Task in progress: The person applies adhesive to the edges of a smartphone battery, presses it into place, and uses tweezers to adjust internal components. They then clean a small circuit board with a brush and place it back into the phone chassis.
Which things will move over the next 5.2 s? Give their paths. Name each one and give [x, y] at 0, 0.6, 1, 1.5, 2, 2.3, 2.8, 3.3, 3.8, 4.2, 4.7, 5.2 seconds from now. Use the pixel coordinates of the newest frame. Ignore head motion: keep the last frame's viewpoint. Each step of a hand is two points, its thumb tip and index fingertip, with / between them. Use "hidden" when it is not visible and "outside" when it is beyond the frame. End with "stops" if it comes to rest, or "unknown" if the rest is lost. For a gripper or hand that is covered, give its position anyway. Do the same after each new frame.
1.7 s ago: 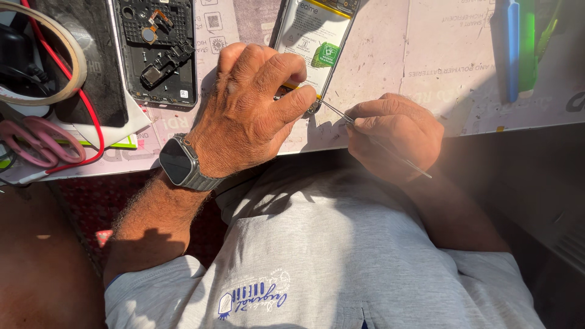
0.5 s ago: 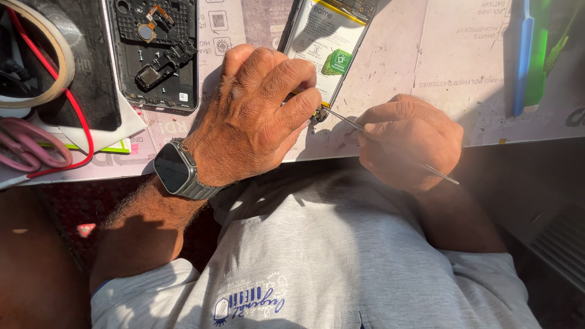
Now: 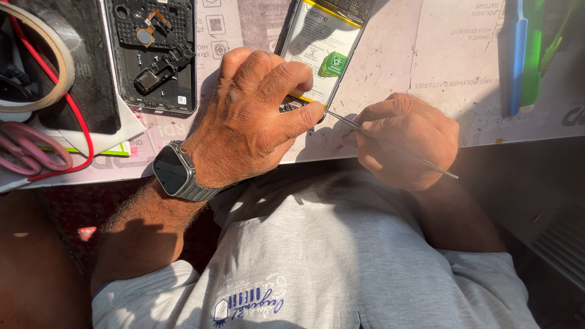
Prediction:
metal tweezers: [390, 143] [403, 133] [406, 122] [412, 115] [421, 111] [421, 110] [428, 96] [431, 94] [409, 142] [444, 131] [406, 107] [417, 96]
left hand: [298, 123]/[313, 114] [299, 118]/[315, 114] [297, 119]/[316, 112] [296, 123]/[319, 110] [298, 125]/[327, 107] [298, 126]/[327, 108] [299, 129]/[326, 110] [300, 126]/[327, 109] [286, 101]/[290, 102] [245, 74]/[256, 76] [232, 69]/[242, 50] [261, 77]/[257, 58]
right hand: [358, 129]/[376, 124] [365, 121]/[380, 116] [366, 109]/[383, 107] [370, 108]/[386, 100] [370, 103]/[391, 95] [371, 104]/[391, 94] [379, 90]/[396, 75] [381, 85]/[400, 77] [368, 126]/[381, 121] [410, 90]/[429, 81] [458, 65]/[443, 45] [337, 124]/[349, 106]

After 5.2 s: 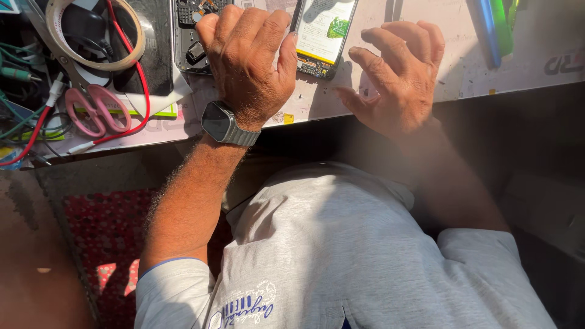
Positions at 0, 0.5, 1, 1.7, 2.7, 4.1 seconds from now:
small black phone speaker module: [195, 52] [195, 52] [195, 52] [195, 52] [185, 34] [342, 9]
left hand: [287, 38]/[286, 17] [291, 95]/[292, 57] [294, 102]/[296, 68] [179, 40]/[185, 31] [182, 36]/[167, 41] [347, 25]/outside
right hand: [348, 87]/[357, 57] [388, 60]/[381, 51] [368, 77]/[357, 69] [378, 56]/[382, 37] [377, 51]/[385, 34] [371, 10]/[369, 3]

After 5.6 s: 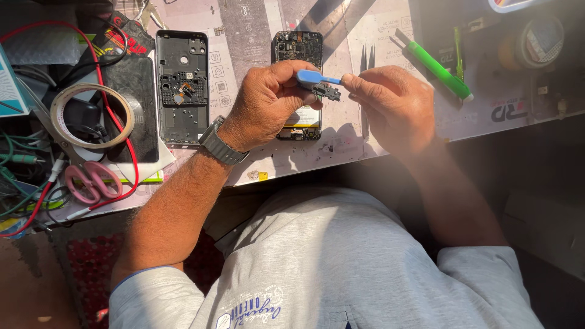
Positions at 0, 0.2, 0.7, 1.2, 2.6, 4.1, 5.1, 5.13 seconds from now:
blue toothbrush: [352, 83] [354, 86] [341, 97] [347, 96] [353, 95] [362, 100] [362, 137] [362, 137]
small black phone speaker module: [322, 90] [322, 92] [316, 90] [318, 94] [309, 86] [314, 88] stops
left hand: [310, 98]/[322, 79] [313, 99]/[322, 81] [309, 99]/[319, 81] [307, 99]/[317, 81] [307, 98]/[312, 77] [311, 100]/[315, 71] [309, 105]/[306, 71] [309, 104]/[306, 72]
right hand: [351, 97]/[341, 81] [350, 98]/[341, 82] [348, 97]/[336, 83] [354, 99]/[348, 89] [355, 103]/[350, 89] [328, 101]/[336, 88] [342, 102]/[345, 93] [341, 104]/[345, 93]

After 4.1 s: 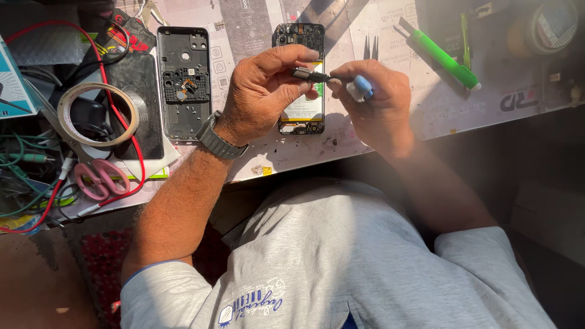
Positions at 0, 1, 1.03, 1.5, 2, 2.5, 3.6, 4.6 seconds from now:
blue toothbrush: [363, 87] [363, 126] [363, 126] [364, 118] [377, 109] [385, 95] [386, 95] [383, 79]
small black phone speaker module: [313, 76] [314, 79] [314, 79] [319, 79] [316, 85] [322, 68] [314, 80] [312, 83]
left hand: [309, 88]/[312, 57] [307, 93]/[303, 58] [307, 92]/[303, 59] [305, 85]/[304, 76] [299, 75]/[301, 79] [197, 98]/[184, 102] [302, 95]/[301, 73] [307, 102]/[313, 75]
right hand: [327, 88]/[335, 75] [342, 89]/[345, 80] [341, 91]/[345, 80] [330, 90]/[339, 77] [325, 94]/[338, 83] [337, 79]/[349, 73] [328, 87]/[343, 76] [325, 88]/[331, 86]

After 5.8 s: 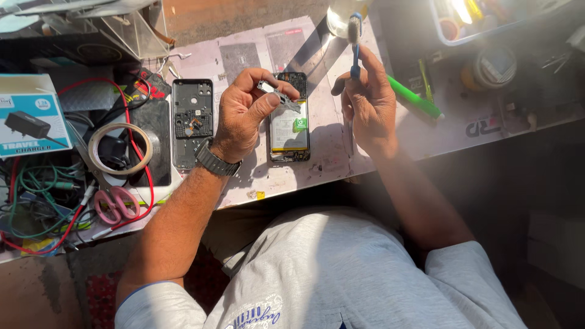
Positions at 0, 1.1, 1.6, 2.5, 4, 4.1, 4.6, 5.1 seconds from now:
blue toothbrush: [355, 62] outside outside [330, 113] [322, 107] [318, 114] [322, 107] [319, 112]
small black phone speaker module: [279, 96] hidden hidden [278, 113] [285, 115] [287, 116] [283, 113] [285, 120]
left hand: [278, 93]/[280, 81] outside outside [246, 72]/[306, 99] [259, 78]/[313, 107] [258, 77]/[314, 106] [255, 74]/[313, 107] [260, 79]/[313, 108]
right hand: [353, 74]/[357, 41] [366, 15]/outside [364, 10]/outside [338, 126]/[323, 105] [334, 120]/[314, 104] [335, 120]/[313, 104] [341, 117]/[320, 102] [333, 126]/[312, 109]

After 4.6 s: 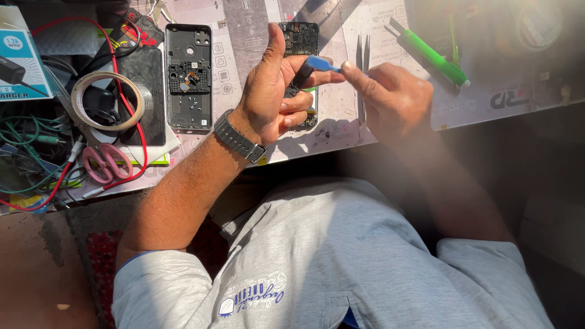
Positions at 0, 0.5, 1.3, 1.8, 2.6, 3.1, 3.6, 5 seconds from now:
blue toothbrush: [346, 72] [341, 78] [320, 94] [351, 79] [313, 103] [401, 77] [329, 140] [407, 77]
small black phone speaker module: [300, 78] [301, 85] [284, 66] [274, 79] [280, 87] [268, 89] hidden hidden
left hand: [268, 28]/[334, 71] [275, 35]/[334, 71] [272, 39]/[292, 49] [264, 40]/[281, 76] [256, 51]/[297, 86] [260, 72]/[275, 87] [294, 83]/[293, 84] unknown
right hand: [365, 85]/[344, 66] [354, 95]/[334, 75] [338, 114]/[314, 94] [359, 101]/[355, 70] [341, 108]/[317, 96] [403, 88]/[396, 71] [344, 144]/[326, 135] [415, 88]/[406, 72]

